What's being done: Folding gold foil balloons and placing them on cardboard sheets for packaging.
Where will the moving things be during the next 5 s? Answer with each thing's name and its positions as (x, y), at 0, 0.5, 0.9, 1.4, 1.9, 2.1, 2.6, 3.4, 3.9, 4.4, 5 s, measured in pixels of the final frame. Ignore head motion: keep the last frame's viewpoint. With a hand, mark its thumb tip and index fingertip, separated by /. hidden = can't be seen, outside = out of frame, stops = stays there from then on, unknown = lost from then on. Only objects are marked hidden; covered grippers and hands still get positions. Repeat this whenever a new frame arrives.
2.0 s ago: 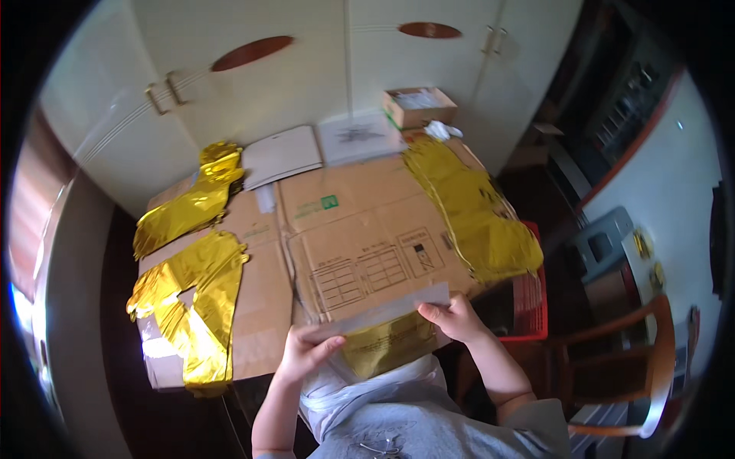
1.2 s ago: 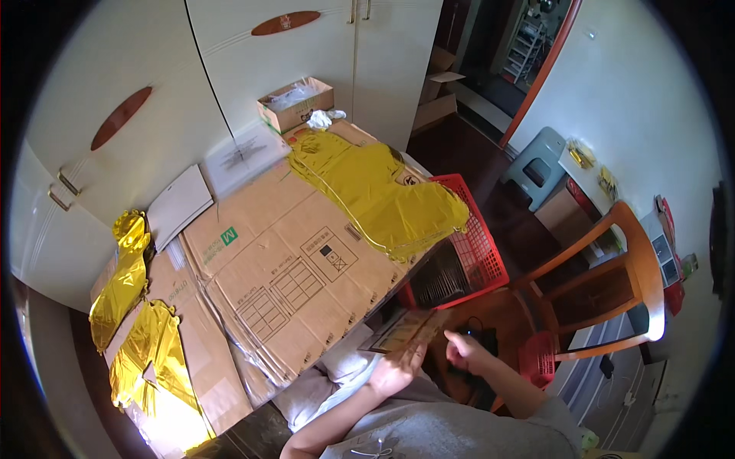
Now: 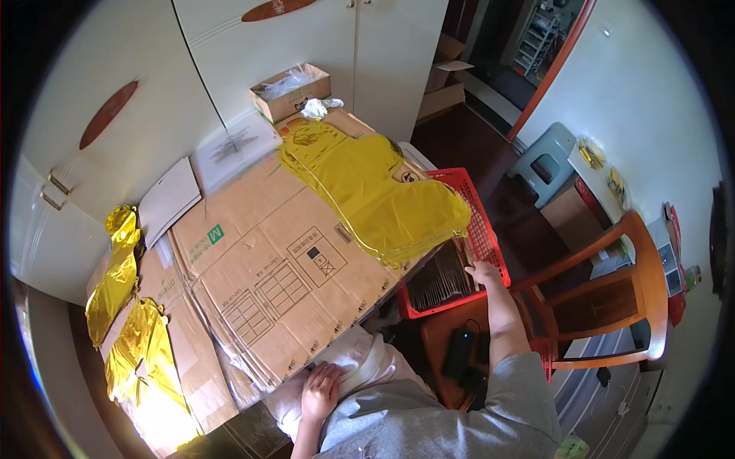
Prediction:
gold foil letter A balloon: (150, 367) (150, 367) (150, 367) (150, 367) (150, 367) (150, 367) (154, 377) (144, 369) (125, 434) hidden (138, 406)
left hand: (337, 381)/(338, 372) (370, 393)/(352, 357) (301, 419)/(309, 415) (271, 436)/(271, 426) (245, 426)/(248, 426) (249, 422)/(245, 419) (221, 452)/(226, 456) (123, 365)/(124, 367) unknown
right hand: (466, 266)/(476, 267) (373, 373)/(376, 380) (280, 388)/(297, 402) (237, 433)/(247, 440) (190, 374)/(172, 371) (179, 338)/(168, 341) (173, 337)/(177, 335) (167, 336)/(152, 320) (170, 340)/(155, 319) (166, 348)/(141, 312) (214, 325)/(189, 309)

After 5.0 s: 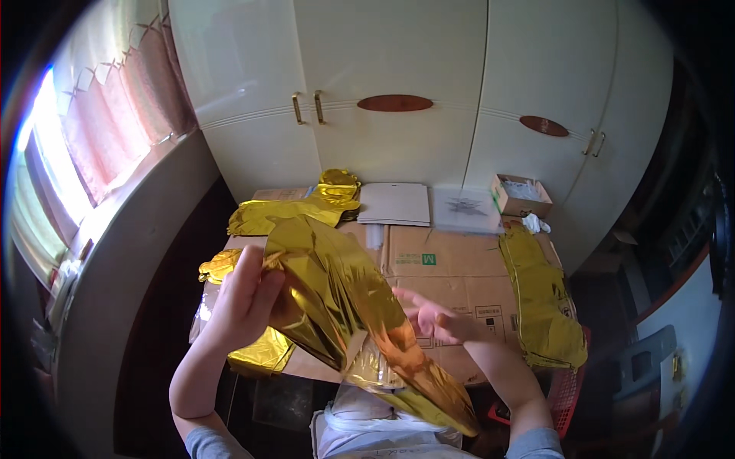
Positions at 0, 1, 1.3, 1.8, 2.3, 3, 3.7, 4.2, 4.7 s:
gold foil letter A balloon: (350, 316) (447, 302) (445, 306) (430, 303) stops
long bent gold foil balloon: (540, 298) (540, 298) (540, 298) (540, 295) (544, 299) (614, 256) (568, 308) (552, 303) (479, 320)
left hand: (279, 272)/(269, 270) (416, 319)/(421, 285) (412, 321)/(416, 287) (483, 328)/(495, 300) (513, 332)/(519, 315) (521, 339)/(531, 327) (532, 305)/(527, 293) (522, 269)/(525, 249) (497, 301)/(486, 272)
right hand: (437, 315)/(391, 290) (503, 314)/(512, 293) (523, 331)/(532, 309) (529, 319)/(529, 314) (539, 314)/(540, 315) (636, 260)/(634, 255) (617, 299)/(612, 298) (592, 327)/(590, 327) (462, 364)/(463, 358)

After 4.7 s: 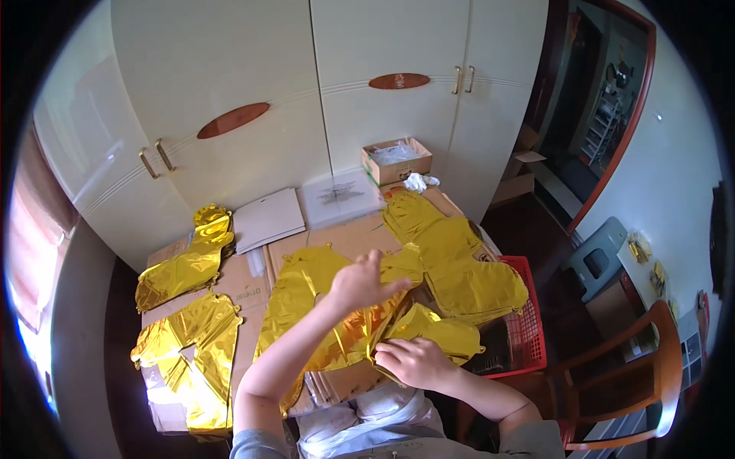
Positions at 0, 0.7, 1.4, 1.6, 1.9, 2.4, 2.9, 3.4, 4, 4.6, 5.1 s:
long bent gold foil balloon: (385, 310) (328, 309) (347, 333) (343, 332) (336, 326) (347, 332) stops
left hand: (399, 281)/(377, 255) (289, 272)/(285, 264) (318, 299)/(311, 276) (338, 323)/(334, 289) unknown
right hand: (387, 360)/(384, 354) (350, 363)/(350, 359) (391, 343)/(396, 312) (391, 361)/(394, 319) (383, 358)/(383, 315) (390, 359)/(383, 311) (396, 346)/(387, 311) (398, 333)/(391, 304) (392, 326)/(387, 299) (398, 327)/(391, 298) (411, 377)/(393, 344)

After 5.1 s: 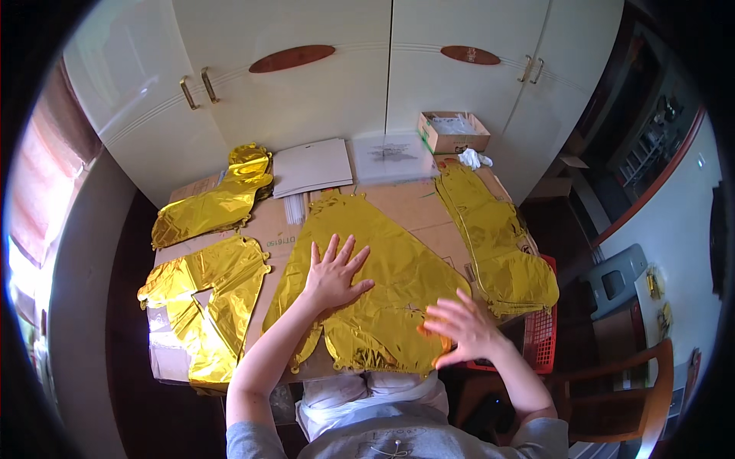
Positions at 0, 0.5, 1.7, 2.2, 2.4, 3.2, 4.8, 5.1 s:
right hand: (436, 357)/(426, 319) (444, 345)/(439, 340) (438, 354)/(436, 333) (442, 341)/(435, 316) (484, 385)/(439, 349) outside (246, 209)/(248, 204) (239, 215)/(239, 204)

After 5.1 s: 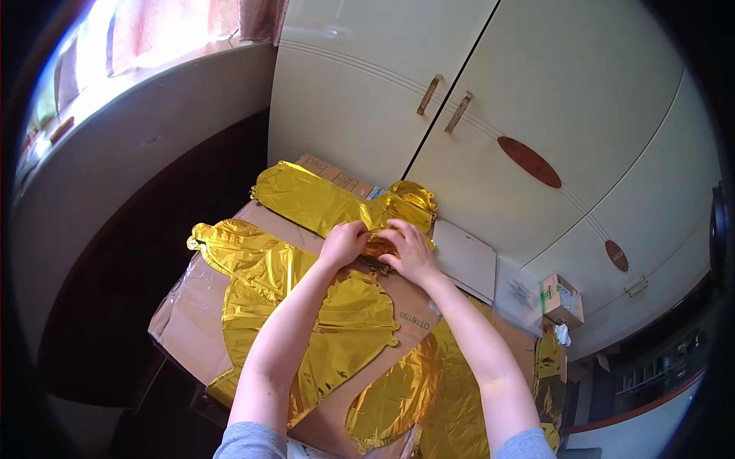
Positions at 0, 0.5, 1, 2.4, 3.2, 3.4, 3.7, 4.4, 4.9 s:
gold foil balloon with red valve tab: (350, 208) (348, 209) (348, 209) (350, 209) (353, 207) (355, 201) (371, 171) (329, 189) (309, 385)
left hand: (368, 235)/(365, 234) (367, 232)/(362, 231) (365, 232)/(364, 233) (369, 230)/(364, 231) (364, 222)/(360, 222) (353, 208)/(348, 211) (339, 179)/(339, 181) (275, 142)/(267, 127) (220, 245)/(219, 201)
right hand: (379, 254)/(385, 242) (384, 253)/(385, 251) (385, 243)/(389, 241) (409, 239)/(417, 228) (385, 239)/(397, 220) (379, 244)/(394, 218) (379, 245)/(396, 219) (379, 243)/(396, 221) (378, 241)/(396, 214)

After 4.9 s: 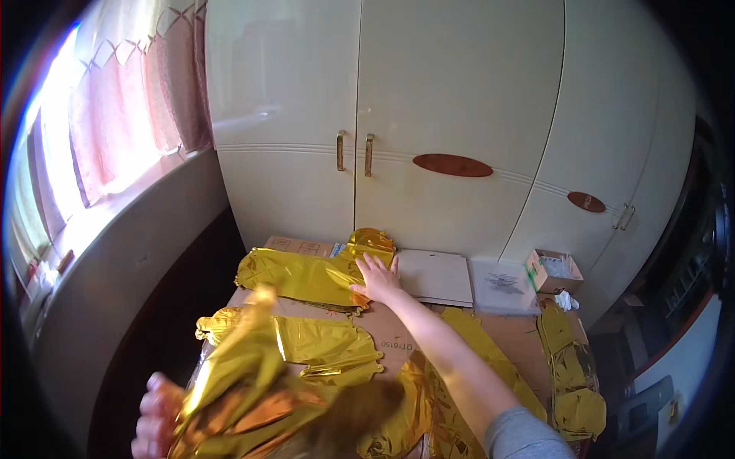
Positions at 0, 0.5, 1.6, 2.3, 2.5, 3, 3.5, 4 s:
gold foil balloon with red valve tab: (258, 396) (396, 322) (514, 363) (500, 389) (474, 408) stops
left hand: (196, 324)/(188, 298) (371, 270)/(371, 263) (435, 378)/(431, 372) (442, 372)/(452, 365) (431, 392)/(436, 387) (453, 402)/(456, 380) (462, 406)/(468, 372) (469, 406)/(472, 371)
right hand: (347, 288)/(356, 259) (439, 347)/(429, 303) (594, 266)/(590, 261) (537, 447)/(537, 445) outside outside outside outside

